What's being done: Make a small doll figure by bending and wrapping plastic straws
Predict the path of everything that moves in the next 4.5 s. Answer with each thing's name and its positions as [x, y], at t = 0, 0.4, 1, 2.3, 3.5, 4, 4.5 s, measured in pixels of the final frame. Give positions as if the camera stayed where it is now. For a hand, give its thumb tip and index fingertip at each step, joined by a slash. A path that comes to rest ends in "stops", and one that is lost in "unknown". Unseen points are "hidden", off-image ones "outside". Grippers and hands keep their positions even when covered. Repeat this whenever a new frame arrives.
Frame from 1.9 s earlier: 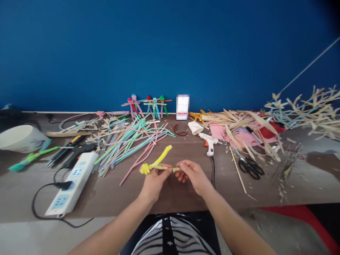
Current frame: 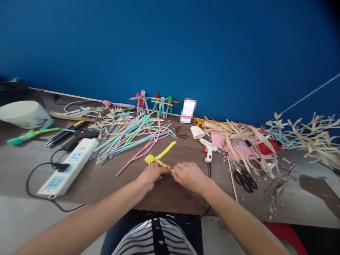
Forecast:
yellow pipe cleaner and straw doll: [157, 159] [157, 161] [156, 158] [155, 163] [157, 161] [149, 163] [127, 158]
left hand: [172, 167]/[171, 169] [173, 168]/[169, 170] [172, 163]/[171, 164] [174, 167]/[172, 169] [175, 167]/[173, 168] [167, 168]/[165, 167] [143, 156]/[143, 156]
right hand: [174, 173]/[176, 174] [174, 172]/[177, 173] [177, 166]/[175, 173] [175, 171]/[175, 172] [179, 172]/[177, 172] [170, 172]/[169, 172] [159, 163]/[156, 159]

